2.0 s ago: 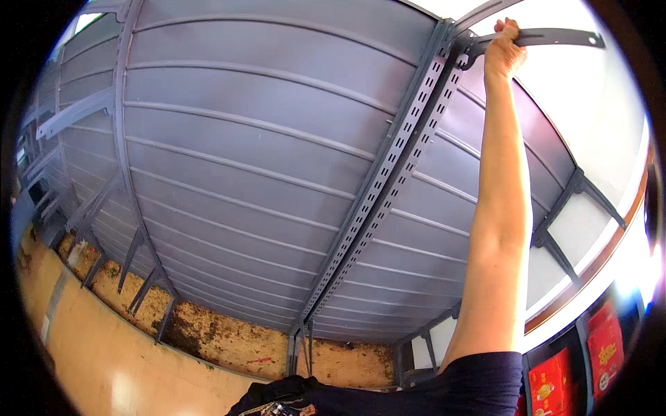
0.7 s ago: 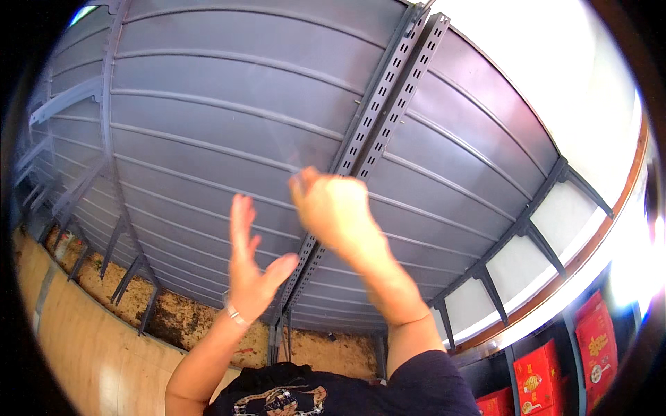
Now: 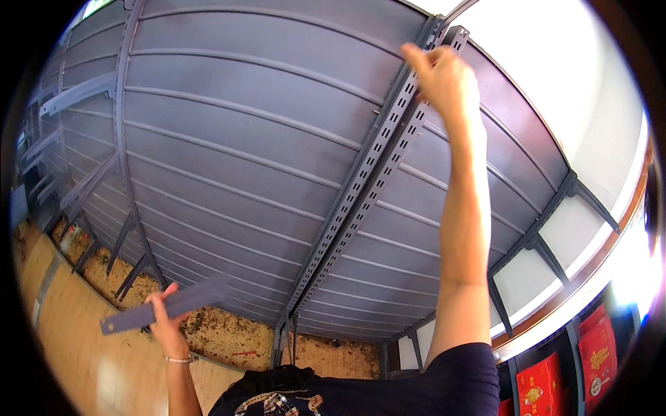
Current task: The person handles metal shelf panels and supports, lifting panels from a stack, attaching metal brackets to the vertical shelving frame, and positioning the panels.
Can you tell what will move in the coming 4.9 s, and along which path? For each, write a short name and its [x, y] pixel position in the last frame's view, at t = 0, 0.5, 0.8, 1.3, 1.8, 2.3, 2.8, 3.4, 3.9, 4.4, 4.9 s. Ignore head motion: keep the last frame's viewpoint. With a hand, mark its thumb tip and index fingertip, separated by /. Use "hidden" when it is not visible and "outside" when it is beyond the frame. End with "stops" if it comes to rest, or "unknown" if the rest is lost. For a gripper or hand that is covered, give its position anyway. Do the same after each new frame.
gray metal shelf bracket: [166, 306] [149, 395] [151, 388] [170, 312] [253, 326] [269, 368] [320, 414] outside outside outside outside
gray metal shelf bracket: [461, 8] outside [503, 14] [398, 189] [275, 322] [271, 379] outside outside outside outside outside
left hand: [154, 297]/[163, 292] [135, 390]/[137, 388] [139, 384]/[142, 382] [193, 301]/[184, 293] [275, 335]/[271, 310] [276, 383]/[272, 369] outside outside outside outside [213, 404]/[211, 399]
right hand: [405, 57]/[428, 68] [458, 4]/[456, 19] [461, 18]/[458, 34] [359, 190]/[361, 166] [280, 324]/[279, 302] [272, 384]/[281, 371] [331, 409]/[314, 404] outside outside outside outside

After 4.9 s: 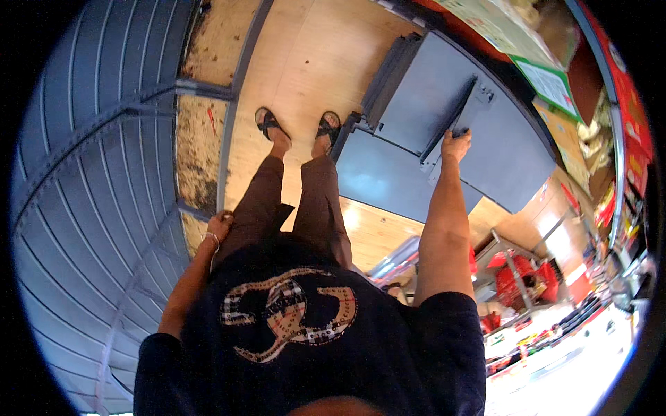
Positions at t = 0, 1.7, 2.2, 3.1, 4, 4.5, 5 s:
gray metal shelf bracket: [458, 125] hidden [448, 140] stops
gray metal shelf bracket: [458, 125] hidden [448, 140] stops
left hand: [230, 216]/[229, 213] [240, 187]/[246, 179] [302, 148]/[311, 145] [304, 146]/[310, 144] [308, 146]/[311, 145] [310, 138]/[320, 133] [330, 85]/[329, 101]
right hand: [448, 131]/[470, 132] [215, 29]/[210, 34] [163, 71]/[168, 71] [181, 68]/[183, 67] [177, 83]/[181, 84] [162, 86]/[171, 77] [152, 69]/[156, 59]

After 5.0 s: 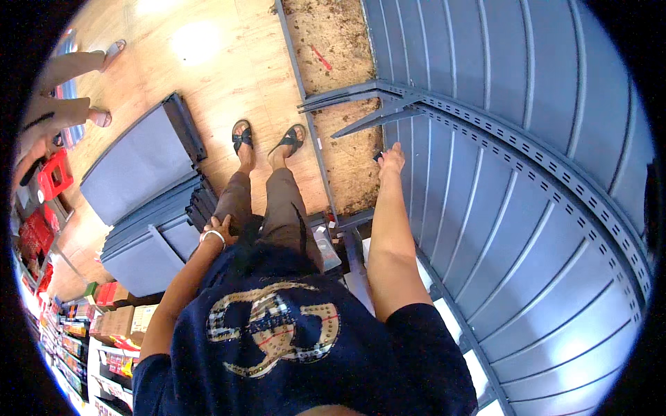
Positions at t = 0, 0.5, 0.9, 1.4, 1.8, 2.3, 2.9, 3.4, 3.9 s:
gray metal shelf bracket: [369, 116] [369, 116] [369, 116] [369, 116] [372, 105] [371, 105] [370, 106] [376, 107] [379, 104]
left hand: [236, 239]/[227, 215] [224, 245]/[225, 224] [229, 244]/[226, 224] [338, 87]/[346, 62] [350, 112]/[347, 105] [352, 109]/[352, 104] [356, 112]/[356, 106] [360, 110]/[358, 104] [379, 109]/[371, 101]
right hand: [394, 143]/[396, 146] [405, 120]/[387, 112] [390, 113]/[378, 114] [390, 114]/[378, 114] [388, 116]/[378, 117] [388, 114]/[379, 113] [392, 115]/[386, 114] [391, 107]/[385, 107] [389, 109]/[385, 106]

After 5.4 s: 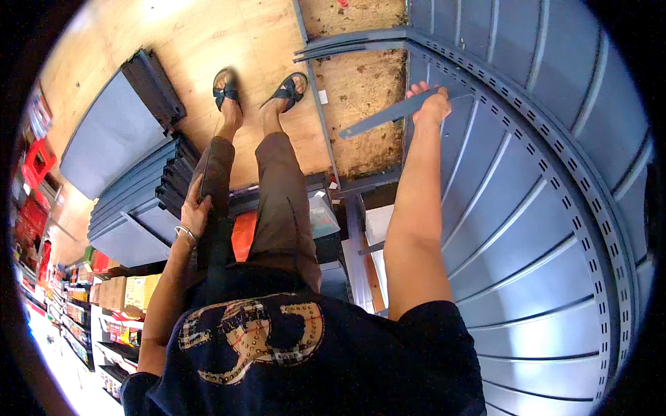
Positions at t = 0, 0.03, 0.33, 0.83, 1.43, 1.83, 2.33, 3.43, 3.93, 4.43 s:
gray metal shelf bracket: [201, 182] [201, 181] [199, 175] [190, 174] [182, 173] [183, 174] [182, 173] [176, 169] [178, 166] [168, 160]
gray metal shelf bracket: [406, 108] [406, 111] [402, 97] [403, 100] [404, 92] [401, 96] [401, 109] [395, 106] [401, 110] [391, 90]
left hand: [208, 196]/[202, 173] [208, 197]/[202, 175] [204, 197]/[198, 176] [195, 196]/[190, 178] [189, 193]/[187, 179] [191, 194]/[189, 180] [190, 191]/[188, 177] [184, 193]/[181, 178] [187, 190]/[183, 173] [176, 184]/[175, 168]
right hand: [445, 87]/[435, 82] [445, 89]/[435, 85] [450, 86]/[436, 80] [429, 92]/[408, 83] [426, 86]/[410, 80] [423, 87]/[410, 82] [419, 91]/[410, 87] [422, 91]/[405, 86] [413, 95]/[402, 97] [368, 87]/[363, 90]

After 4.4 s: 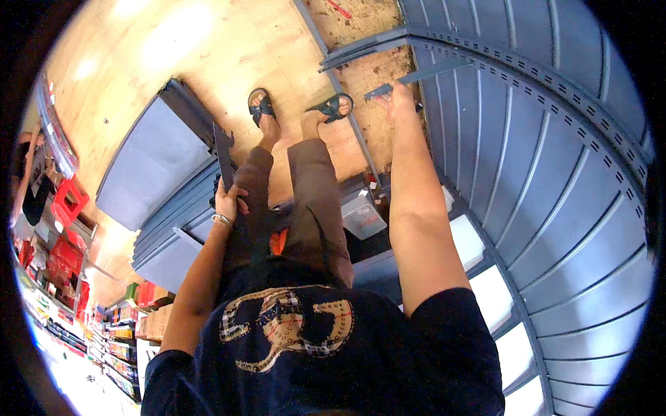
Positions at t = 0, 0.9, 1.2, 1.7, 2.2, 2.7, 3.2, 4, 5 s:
gray metal shelf bracket: [225, 166] [234, 164] [237, 162] [237, 161] [240, 159] [243, 160] [239, 160] [239, 164] [245, 163]
gray metal shelf bracket: [411, 78] [417, 68] [422, 84] [426, 78] [424, 66] [421, 78] [423, 77] [417, 64] [401, 73]
left hand: [236, 187]/[232, 174] [245, 187]/[241, 177] [249, 187]/[243, 175] [248, 184]/[244, 176] [252, 182]/[249, 175] [254, 184]/[247, 172] [251, 182]/[246, 172] [251, 185]/[245, 173] [259, 180]/[250, 171]
right hand: [392, 79]/[388, 83] [433, 71]/[405, 61] [444, 73]/[421, 73] [457, 63]/[441, 60] [458, 59]/[445, 56] [429, 69]/[407, 66] [432, 68]/[415, 71] [423, 58]/[409, 56] [366, 141]/[365, 151]

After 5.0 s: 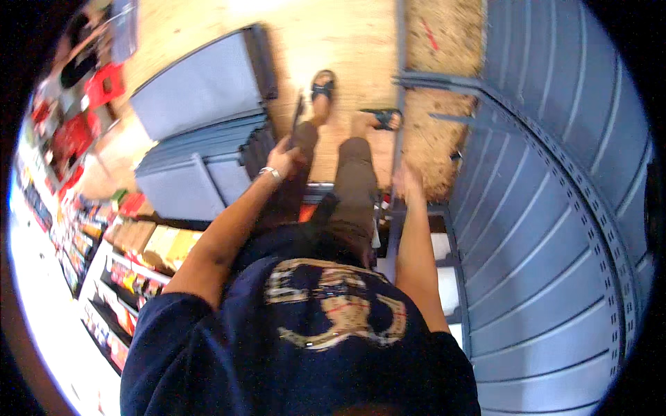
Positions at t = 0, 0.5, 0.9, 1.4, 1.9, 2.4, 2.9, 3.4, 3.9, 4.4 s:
gray metal shelf bracket: [293, 127] [238, 144] [212, 215] [216, 212] [213, 200] [222, 190] [224, 189] hidden hidden hidden
gray metal shelf bracket: hidden hidden hidden hidden hidden hidden hidden outside outside [430, 396]
left hand: [297, 148]/[292, 137] [250, 137]/[252, 133] [221, 202]/[219, 212] [218, 213]/[224, 216] [216, 207]/[219, 203] [230, 194]/[231, 190] [240, 179]/[246, 181] [232, 111]/[234, 112] [272, 89]/[269, 89] [319, 105]/[316, 102]
right hand: [403, 160]/[398, 168] [435, 140]/[437, 134] [388, 125]/[388, 120] [397, 96]/[397, 92] [370, 98]/[375, 94] [380, 135]/[385, 131] [368, 145]/[372, 141] [396, 168]/[400, 164] [473, 296]/[479, 290] [442, 385]/[440, 386]

